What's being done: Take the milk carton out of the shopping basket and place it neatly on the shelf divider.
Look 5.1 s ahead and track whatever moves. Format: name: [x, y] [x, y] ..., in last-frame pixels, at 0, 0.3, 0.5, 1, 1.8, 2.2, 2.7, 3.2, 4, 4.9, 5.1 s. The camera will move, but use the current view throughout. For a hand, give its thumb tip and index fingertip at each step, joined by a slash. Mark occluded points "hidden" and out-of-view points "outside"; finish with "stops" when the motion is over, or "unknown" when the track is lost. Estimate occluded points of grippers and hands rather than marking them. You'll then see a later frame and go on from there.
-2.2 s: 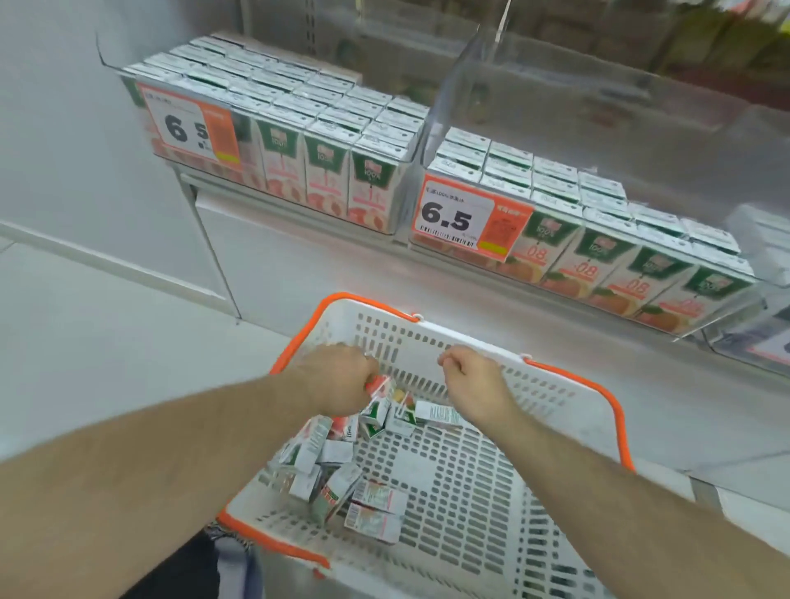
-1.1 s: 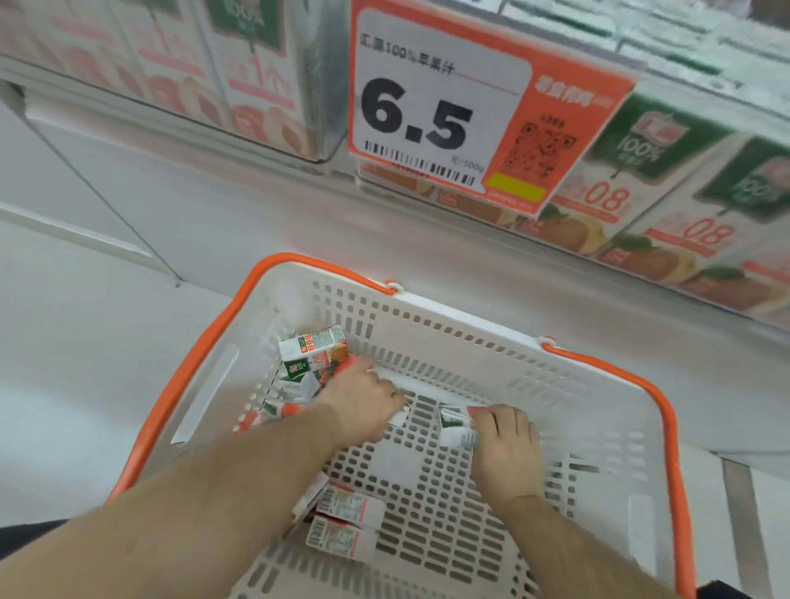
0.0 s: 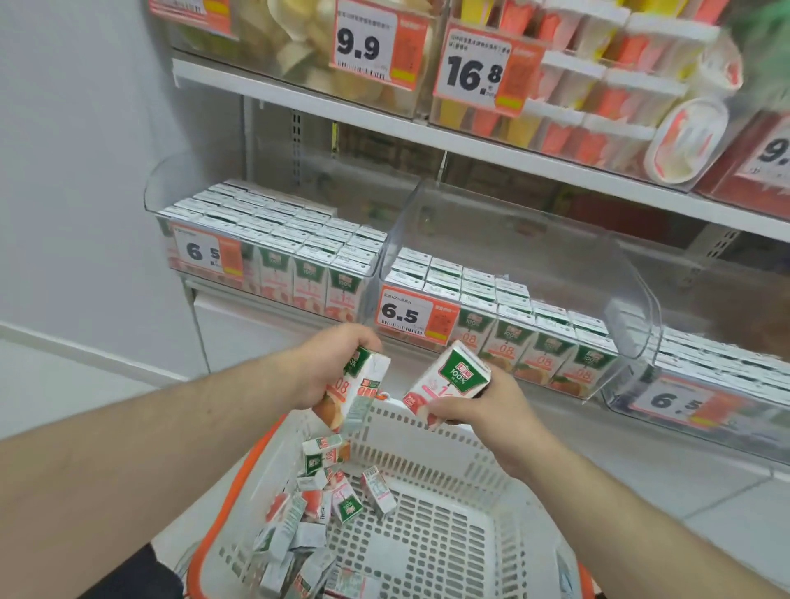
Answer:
peach juice carton: [447, 382] [431, 342] [406, 309] [329, 234] [350, 203] [348, 217] [344, 215] hidden hidden hidden hidden
orange-print juice carton: [353, 389] [334, 387] [325, 371] [276, 305] hidden hidden [289, 260] [354, 295] [562, 262] [543, 297] [539, 296]
left hand: [381, 357]/[374, 364] [410, 376]/[417, 340] [401, 347]/[415, 317] [334, 272]/[348, 239] [305, 263]/[310, 233] [307, 262]/[310, 236] [290, 236]/[286, 218] [335, 214]/[371, 242] [468, 345]/[498, 295] [439, 365]/[483, 311] [439, 366]/[484, 311]
right hand: [426, 419]/[438, 391] [418, 368]/[428, 340] [391, 346]/[403, 311] [327, 261]/[323, 223] [355, 204]/[361, 201] [355, 219]/[347, 225] [357, 204]/[353, 217] [351, 290]/[368, 259] [575, 260]/[573, 253] [536, 291]/[524, 297] [530, 288]/[511, 298]

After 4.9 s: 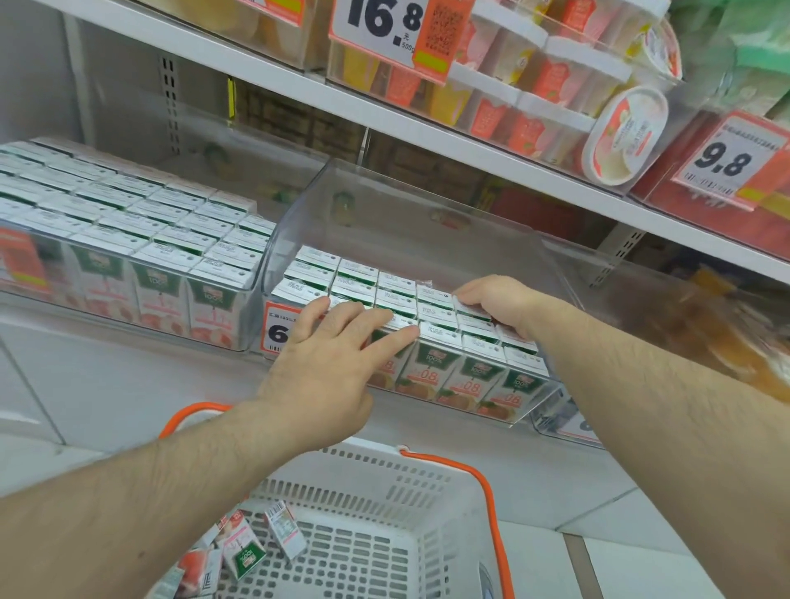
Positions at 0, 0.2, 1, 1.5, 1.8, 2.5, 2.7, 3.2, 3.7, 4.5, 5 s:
peach juice carton: [285, 529] [285, 529] [285, 529] [285, 529] [283, 524] [323, 503] [327, 472] [348, 407] [287, 366] [149, 151] [238, 167]
orange-print juice carton: [225, 490] [225, 490] [225, 490] [225, 490] [237, 485] [261, 508] [262, 488] [222, 417] [168, 446] hidden hidden
left hand: [348, 399]/[401, 330] [348, 401]/[402, 331] [300, 434]/[331, 398] [219, 520]/[228, 492] [198, 515]/[208, 479] [266, 490]/[271, 461] [269, 459]/[290, 446] [266, 341]/[266, 377] [266, 389]/[269, 393] [142, 236]/[133, 171] [199, 244]/[182, 228]
right hand: [462, 301]/[449, 306] [456, 298]/[436, 308] [394, 281]/[392, 302] [297, 504]/[302, 529] [269, 577]/[264, 560] [343, 530]/[312, 508] [353, 495]/[328, 422] [384, 429]/[357, 389] [336, 368]/[313, 319] [214, 196]/[203, 149] [280, 182]/[287, 174]

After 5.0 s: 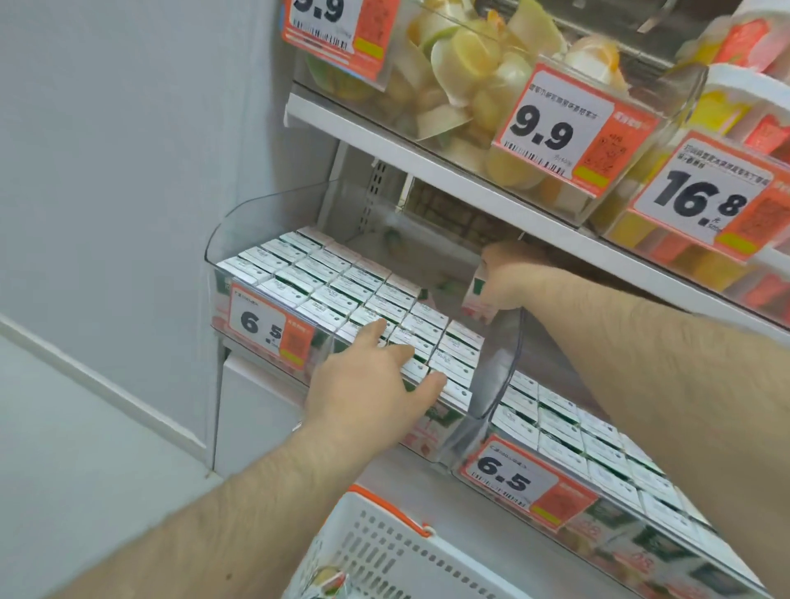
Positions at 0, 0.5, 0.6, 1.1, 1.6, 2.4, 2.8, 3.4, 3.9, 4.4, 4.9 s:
peach juice carton: [479, 291] [467, 317] [466, 329] [464, 319] [464, 319] [464, 319] [464, 319] [464, 319] hidden hidden hidden
orange-print juice carton: hidden hidden hidden hidden hidden hidden hidden hidden [378, 438] [625, 507] outside
left hand: [445, 365]/[414, 335] [440, 362]/[411, 337] [434, 359]/[411, 337] [422, 352]/[410, 332] [420, 354]/[409, 336] [420, 353]/[411, 335] [421, 351]/[411, 334] [419, 352]/[412, 338] [386, 312]/[398, 319] [592, 414]/[584, 397] [573, 554]/[601, 483]
right hand: [488, 296]/[491, 287] [486, 327]/[485, 319] [485, 325]/[487, 325] [434, 313]/[422, 301] [446, 315]/[453, 307] [418, 261]/[422, 303] [440, 317]/[437, 324] [408, 256]/[432, 300] [459, 313]/[439, 311] [587, 509]/[622, 465] [760, 489]/outside

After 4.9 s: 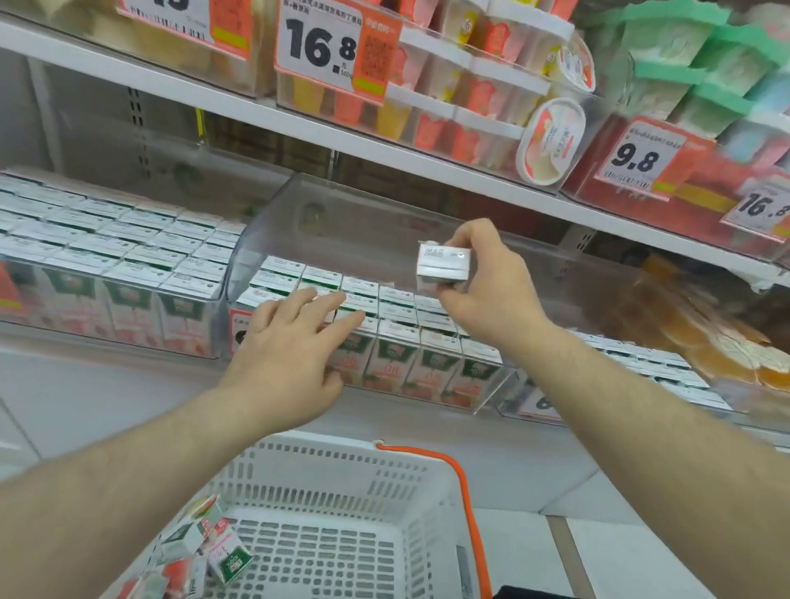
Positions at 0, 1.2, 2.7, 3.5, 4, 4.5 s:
orange-print juice carton: [443, 267] [462, 316] hidden hidden hidden hidden
peach juice carton: hidden hidden outside outside [372, 460] [352, 384]
peach juice carton: hidden outside hidden [226, 555] [255, 457] [187, 350]
left hand: [327, 382]/[350, 325] [338, 378]/[365, 307] outside/[181, 553] [240, 549]/[248, 538] [245, 478]/[293, 423] [212, 302]/[227, 311]
right hand: [437, 286]/[447, 252] [478, 306]/[474, 320] outside outside [378, 471]/[387, 455] [365, 397]/[360, 382]

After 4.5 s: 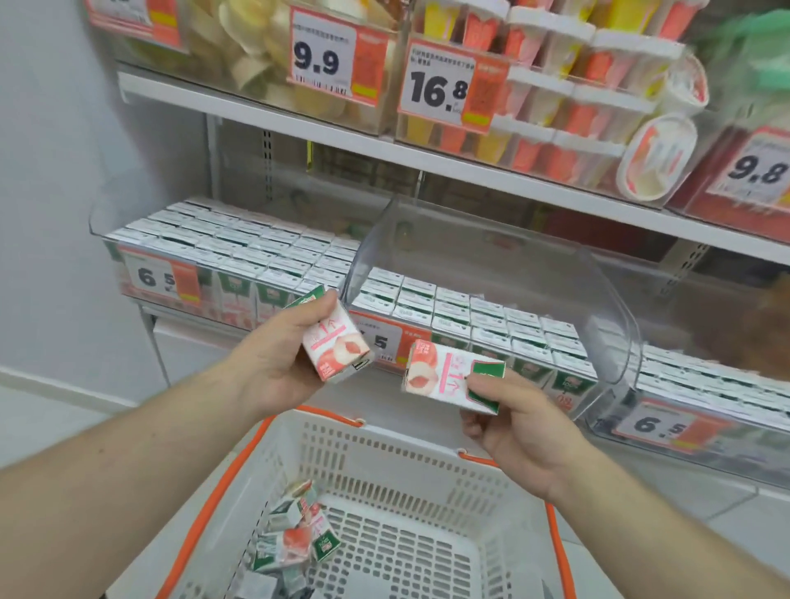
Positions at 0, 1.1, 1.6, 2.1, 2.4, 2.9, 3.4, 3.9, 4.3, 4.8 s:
peach juice carton: [453, 377] [246, 188] [223, 184] hidden hidden hidden hidden hidden hidden hidden
peach juice carton: [331, 335] [142, 252] [141, 250] [147, 253] [148, 253] [111, 223] [184, 163] [228, 192] hidden hidden
left hand: [343, 299]/[350, 309] [181, 258]/[170, 226] [183, 260]/[170, 227] [187, 259]/[170, 230] [187, 260]/[170, 229] [202, 245]/[145, 179] [202, 236]/[173, 197] [207, 249]/[215, 243] stops
right hand: [466, 389]/[459, 376] [261, 197]/[255, 183] [218, 192]/[228, 183] [228, 198]/[231, 202] [220, 193]/[221, 206] [152, 227]/[151, 207] [232, 185]/[227, 156] [248, 203]/[254, 189] [218, 199]/[229, 219] [222, 197]/[228, 217]

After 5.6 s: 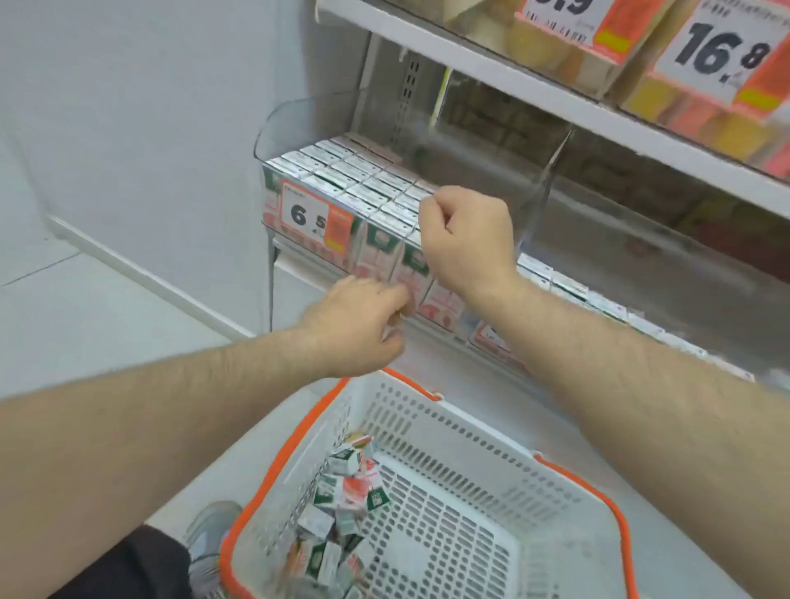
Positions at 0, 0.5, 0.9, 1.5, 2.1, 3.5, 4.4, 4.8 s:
peach juice carton: [374, 488] [374, 488] [373, 493] [406, 496] [537, 427] [480, 220] [412, 158] hidden
orange-print juice carton: [358, 443] [358, 443] [358, 443] [392, 448] [441, 380] [402, 247] hidden hidden
left hand: [400, 328]/[404, 314] [372, 470]/[373, 447] [366, 475]/[344, 446] [395, 460]/[382, 431] [454, 360]/[469, 352] [462, 270]/[459, 216] [370, 203]/[358, 201] [369, 205]/[360, 202]
right hand: [433, 196]/[448, 232] [404, 449]/[402, 447] [360, 524]/[381, 489] [406, 517]/[411, 484] [503, 436]/[528, 389] [472, 255]/[478, 203] [417, 177]/[420, 170] [411, 171]/[418, 186]

